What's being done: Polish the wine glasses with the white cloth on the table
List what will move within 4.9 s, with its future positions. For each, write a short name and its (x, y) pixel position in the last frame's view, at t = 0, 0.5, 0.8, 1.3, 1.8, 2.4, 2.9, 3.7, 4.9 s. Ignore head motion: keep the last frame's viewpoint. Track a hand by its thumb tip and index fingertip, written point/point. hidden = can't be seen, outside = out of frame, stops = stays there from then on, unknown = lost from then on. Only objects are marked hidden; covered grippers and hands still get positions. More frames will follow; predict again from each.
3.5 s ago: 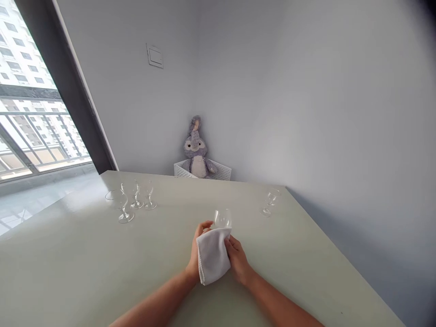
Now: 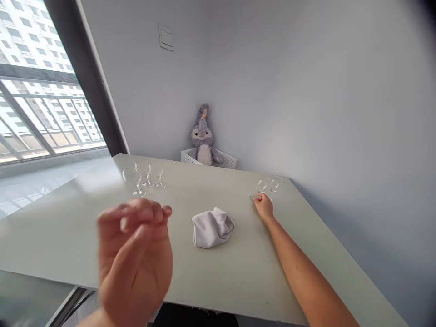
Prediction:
white cloth: (212, 228) (212, 228) (207, 230) (202, 235) (204, 237) (223, 209) (224, 216) (224, 233) (223, 231)
clear wine glass: (157, 175) (157, 175) (157, 175) (161, 174) (173, 173) (202, 192) (202, 192) (215, 204) (217, 205)
left hand: (145, 217)/(129, 209) (162, 188)/(152, 187) (167, 181)/(153, 180) (172, 179)/(157, 173) (178, 177)/(177, 177) (204, 199)/(203, 199) (201, 198)/(198, 195) (218, 215)/(221, 201) (217, 211)/(217, 198)
right hand: (256, 199)/(257, 196) (228, 213)/(225, 212) (214, 216)/(211, 214) (214, 225)/(208, 227) (216, 229)/(210, 228) (235, 201)/(235, 206) (235, 204)/(236, 205) (228, 206)/(221, 214) (225, 210)/(221, 208)

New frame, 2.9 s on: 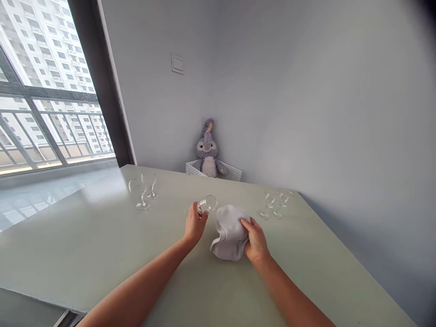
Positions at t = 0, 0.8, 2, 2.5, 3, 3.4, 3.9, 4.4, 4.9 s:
white cloth: (230, 233) (231, 252) (229, 250) (231, 250) (234, 246) (237, 233) (227, 221) (234, 234) (229, 237)
clear wine glass: (207, 205) (220, 218) (223, 219) (223, 219) (223, 218) (225, 227) (219, 222) (227, 220) (225, 213)
left hand: (205, 211)/(203, 208) (224, 230)/(227, 215) (222, 226)/(223, 212) (222, 226)/(222, 216) (221, 225)/(221, 214) (223, 229)/(222, 230) (213, 225)/(216, 222) (224, 228)/(225, 214) (222, 226)/(223, 219)
right hand: (242, 218)/(244, 220) (234, 221)/(227, 230) (231, 226)/(227, 222) (230, 226)/(227, 221) (230, 226)/(227, 221) (239, 230)/(227, 225) (221, 240)/(215, 225) (245, 213)/(230, 217) (229, 228)/(223, 217)

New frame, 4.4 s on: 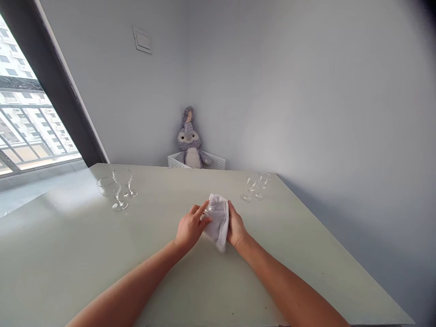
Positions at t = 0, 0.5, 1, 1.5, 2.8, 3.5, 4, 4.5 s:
white cloth: (218, 221) (212, 224) (209, 220) (198, 252) stops
clear wine glass: (210, 209) (208, 202) (191, 194) (179, 199) (239, 192) (241, 186) stops
clear wine glass: (112, 192) (112, 192) (112, 192) (112, 192) (112, 192) (112, 192) (112, 192) (153, 192)
left hand: (208, 217)/(208, 203) (206, 215)/(207, 208) (199, 204)/(193, 196) (190, 201)/(186, 199) (201, 211)/(199, 200) (176, 198)/(173, 193) (126, 193)/(102, 200) (161, 191)/(153, 188)
right hand: (227, 200)/(213, 205) (211, 216)/(206, 206) (217, 211)/(213, 216) (199, 229)/(201, 230) (237, 200)/(236, 204) (235, 194)/(236, 195) (236, 202)/(239, 207) (209, 227)/(213, 233)

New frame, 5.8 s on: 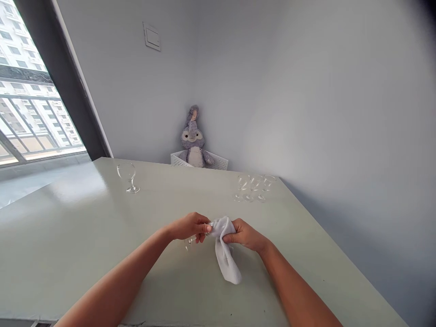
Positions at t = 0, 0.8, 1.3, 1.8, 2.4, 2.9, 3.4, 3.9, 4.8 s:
white cloth: (225, 247) (221, 237) (237, 206) (234, 228) (211, 245) (218, 241) (214, 225) (208, 247) (211, 256)
clear wine glass: (204, 233) (212, 218) (207, 203) (224, 227) (223, 212) (208, 208) (201, 209) (197, 205) (250, 197)
left hand: (213, 228)/(210, 236) (214, 225)/(212, 216) (204, 211)/(202, 217) (220, 234)/(215, 233) (215, 223)/(219, 207) (212, 212)/(210, 203) (206, 205)/(210, 209) (207, 210)/(192, 196) (224, 238)/(228, 225)
right hand: (225, 240)/(224, 241) (223, 225)/(217, 224) (237, 212)/(230, 203) (231, 210)/(231, 222) (217, 223)/(211, 219) (217, 223)/(213, 226) (212, 230)/(214, 216) (208, 232)/(208, 231) (242, 204)/(240, 210)

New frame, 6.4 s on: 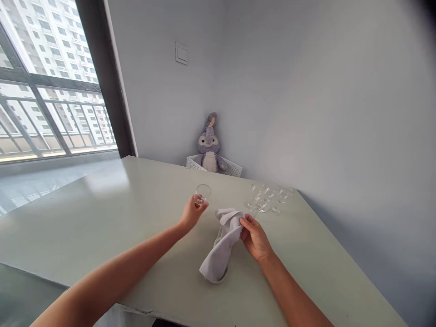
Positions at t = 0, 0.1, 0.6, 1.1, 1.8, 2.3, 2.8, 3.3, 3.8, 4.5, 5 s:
white cloth: (222, 244) (226, 238) (243, 227) (225, 232) (224, 249) (219, 250) (255, 206) (235, 224) (227, 225) (215, 246) (226, 227)
clear wine glass: (202, 195) (212, 201) (221, 214) (220, 222) (217, 235) (221, 231) (218, 213) (235, 236) (228, 216) (216, 218) (214, 216)
left hand: (206, 203)/(202, 198) (216, 211)/(212, 206) (218, 224)/(215, 218) (215, 226)/(217, 217) (222, 228)/(217, 246) (220, 236)/(220, 232) (214, 215)/(217, 223) (225, 245)/(233, 233) (218, 225)/(221, 210) (222, 224)/(224, 217) (217, 214)/(214, 207)
right hand: (241, 218)/(242, 221) (248, 215)/(248, 219) (262, 218)/(263, 225) (223, 237)/(219, 228) (234, 241)/(229, 245) (229, 246)/(223, 246) (253, 222)/(242, 211) (237, 222)/(230, 225) (238, 220)/(222, 216) (223, 228)/(217, 237) (214, 246)/(217, 223)

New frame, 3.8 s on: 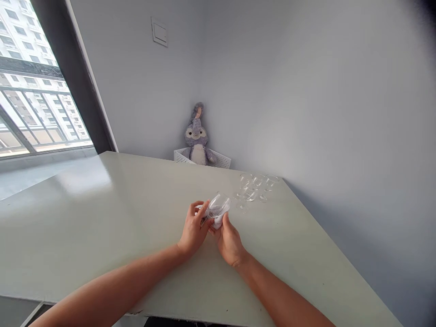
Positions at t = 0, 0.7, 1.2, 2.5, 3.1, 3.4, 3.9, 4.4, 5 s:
white cloth: (217, 217) (206, 238) (216, 219) (217, 233) (219, 232) (219, 232) (219, 232) (216, 229) (228, 222)
clear wine glass: (217, 208) (204, 212) (202, 209) (203, 224) (283, 197) (270, 194) (263, 194) stops
left hand: (208, 218)/(211, 202) (211, 216)/(213, 209) (206, 207)/(203, 200) (209, 222)/(204, 207) (212, 226)/(217, 209) (204, 226)/(217, 213) (205, 225)/(215, 214) (200, 218)/(205, 205) (199, 217)/(204, 205)
right hand: (227, 211)/(211, 208) (213, 221)/(207, 229) (204, 238)/(206, 216) (221, 221)/(217, 210) (266, 197)/(265, 195) (264, 204)/(262, 204) (257, 201)/(255, 203) (225, 224)/(227, 221) (243, 207)/(241, 209)

